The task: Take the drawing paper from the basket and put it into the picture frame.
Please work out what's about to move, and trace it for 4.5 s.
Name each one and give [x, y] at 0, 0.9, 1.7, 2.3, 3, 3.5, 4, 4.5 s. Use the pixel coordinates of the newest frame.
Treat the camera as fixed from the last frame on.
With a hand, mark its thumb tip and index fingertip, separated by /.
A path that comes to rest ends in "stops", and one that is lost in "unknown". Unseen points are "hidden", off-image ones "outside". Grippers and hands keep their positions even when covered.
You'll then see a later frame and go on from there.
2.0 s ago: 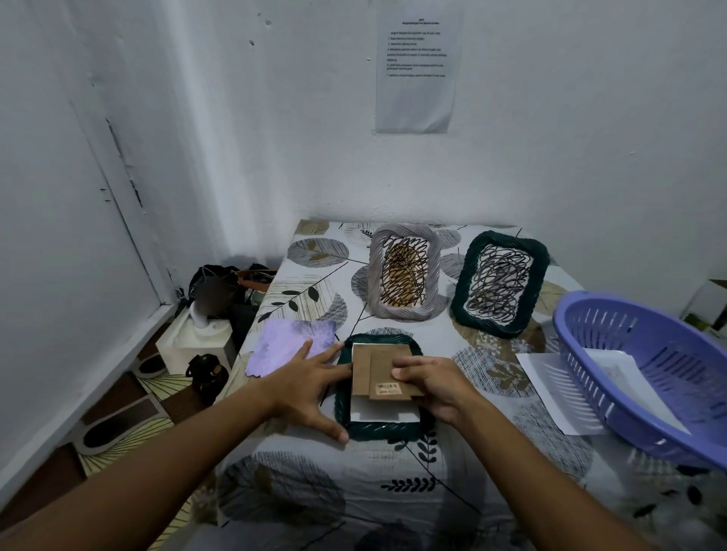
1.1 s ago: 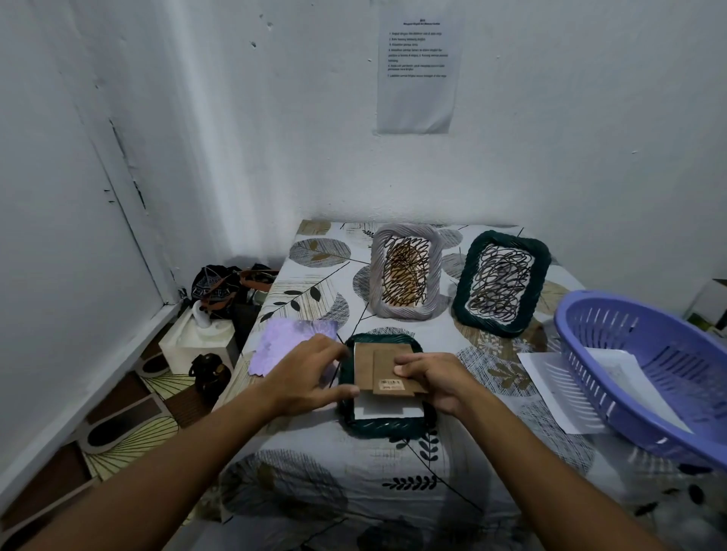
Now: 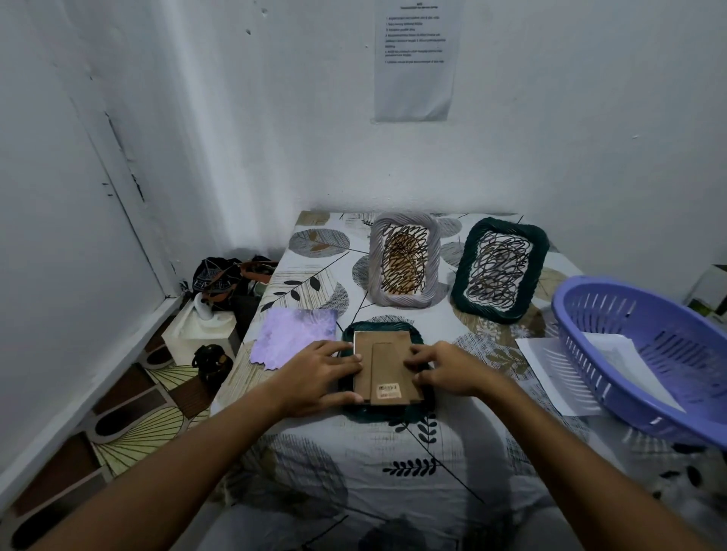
left hand: [362, 393]/[358, 362] [357, 383]/[356, 367] [363, 373]/[357, 346] [342, 327]/[349, 317] [351, 332]/[356, 326] [358, 331]/[356, 325] [356, 325]/[357, 321] [355, 326]/[360, 317]
right hand: [415, 378]/[403, 359] [413, 387]/[403, 357] [414, 369]/[408, 357] [423, 323]/[412, 318] [415, 332]/[407, 325] [408, 333]/[406, 328] [412, 330]/[407, 327] [412, 333]/[407, 322]

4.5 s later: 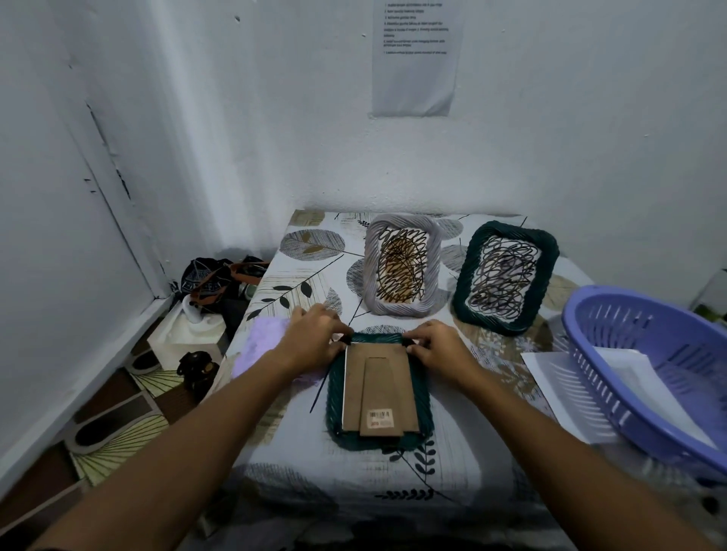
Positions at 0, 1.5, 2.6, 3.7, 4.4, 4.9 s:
left hand: [348, 338]/[354, 328] [360, 440]/[340, 416] [414, 502]/[411, 410] [410, 494]/[414, 410] [355, 442]/[335, 416] [357, 436]/[341, 413]
right hand: [410, 346]/[404, 333] [405, 437]/[422, 414] [411, 455]/[415, 414] [419, 450]/[416, 424] [400, 453]/[404, 403] [397, 454]/[402, 401]

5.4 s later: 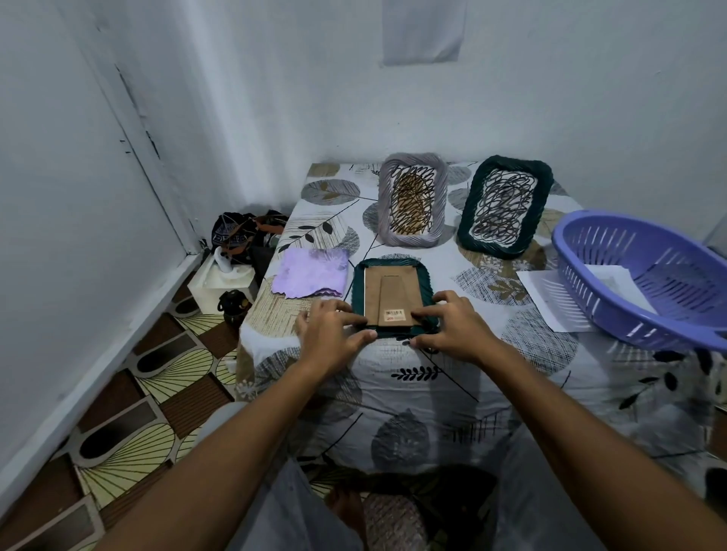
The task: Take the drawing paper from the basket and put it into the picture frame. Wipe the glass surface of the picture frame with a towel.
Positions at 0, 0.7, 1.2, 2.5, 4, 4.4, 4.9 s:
brown cardboard frame backing: [393, 295] [393, 295] [393, 295] [405, 268] hidden hidden hidden
dark green picture frame: [393, 298] [393, 298] [393, 298] [406, 268] [412, 287] [417, 292] [418, 294]
left hand: [377, 329]/[366, 314] [376, 328]/[364, 308] [348, 299]/[351, 294] [364, 271]/[369, 270] [364, 269]/[372, 279] [370, 261]/[383, 288] [387, 261]/[381, 286]
right hand: [408, 341]/[413, 306] [409, 342]/[416, 306] [421, 335]/[424, 321] [443, 272]/[440, 253] [458, 288]/[437, 272] [460, 283]/[448, 283] [453, 276]/[450, 282]

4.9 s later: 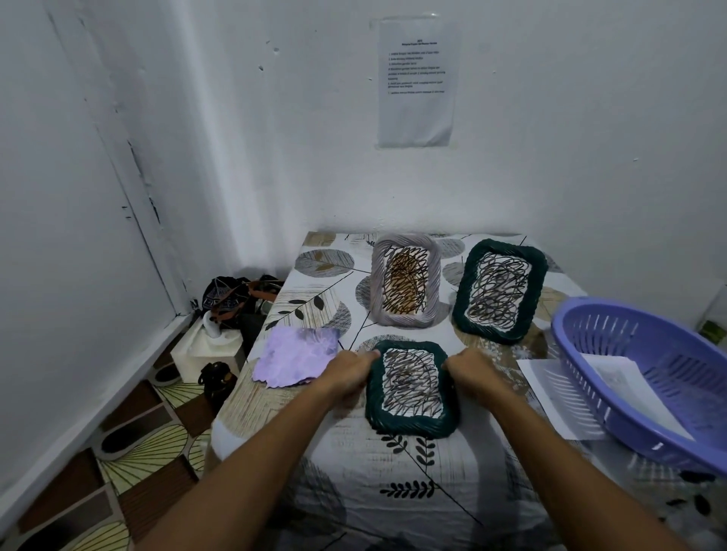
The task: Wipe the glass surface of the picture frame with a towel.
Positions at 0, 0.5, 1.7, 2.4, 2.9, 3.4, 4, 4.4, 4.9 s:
lilac towel: [296, 354] [296, 354] [293, 357] [489, 324] [432, 344] [412, 346] [415, 346] [415, 346] [423, 347]
left hand: [378, 349]/[371, 377] [310, 361]/[303, 350] [293, 388]/[299, 358] [382, 399]/[372, 351] [401, 422]/[378, 363] [402, 431]/[379, 360] stops
right hand: [449, 365]/[446, 372] [348, 340]/[346, 347] [286, 347]/[297, 351] [472, 306]/[473, 314] [406, 345]/[426, 353] [393, 350]/[393, 342] [391, 349]/[390, 344] [388, 353]/[386, 347] [400, 351]/[407, 356]

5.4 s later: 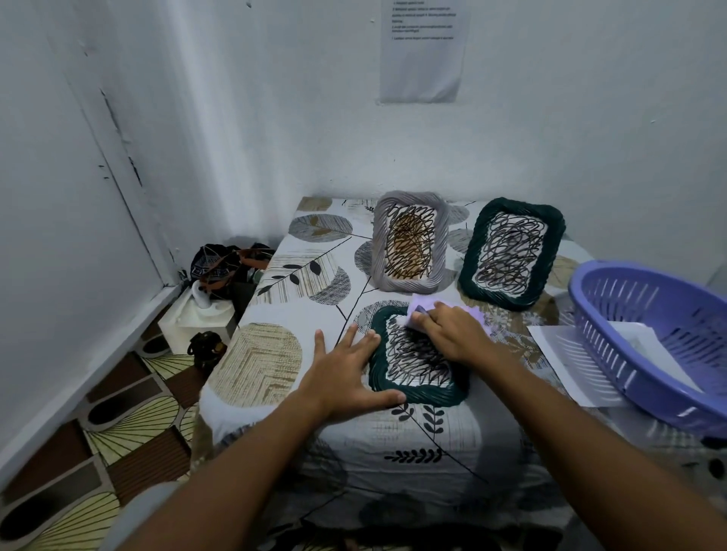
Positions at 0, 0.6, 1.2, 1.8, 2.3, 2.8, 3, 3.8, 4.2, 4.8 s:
lilac towel: [441, 314] [417, 311] [406, 314] [420, 312] [436, 311] [411, 322] [413, 314] [421, 318] [420, 324] [426, 352]
right hand: [414, 309]/[427, 325] [410, 297]/[421, 318] [396, 299]/[397, 312] [413, 296]/[422, 315] [411, 309]/[418, 328] [396, 320]/[405, 331] [396, 317]/[397, 322] [396, 333]/[394, 317] [399, 338]/[393, 323] [417, 380]/[401, 360]

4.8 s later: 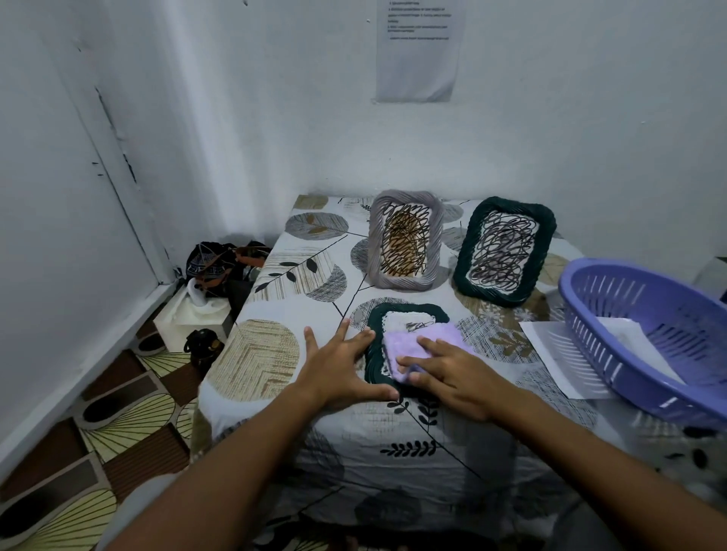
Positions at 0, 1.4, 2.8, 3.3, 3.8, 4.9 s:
lilac towel: [420, 347] [459, 352] [442, 326] [432, 326] [430, 320] [439, 346]
left hand: [399, 393]/[374, 325] [402, 390]/[377, 325] [399, 390]/[376, 326] [399, 392]/[375, 326] [399, 391]/[376, 325] [393, 370]/[376, 313]
right hand: [411, 373]/[396, 355] [432, 360]/[429, 354] [429, 334]/[425, 325] [424, 339]/[419, 324] [417, 334]/[416, 318] [405, 336]/[422, 304]

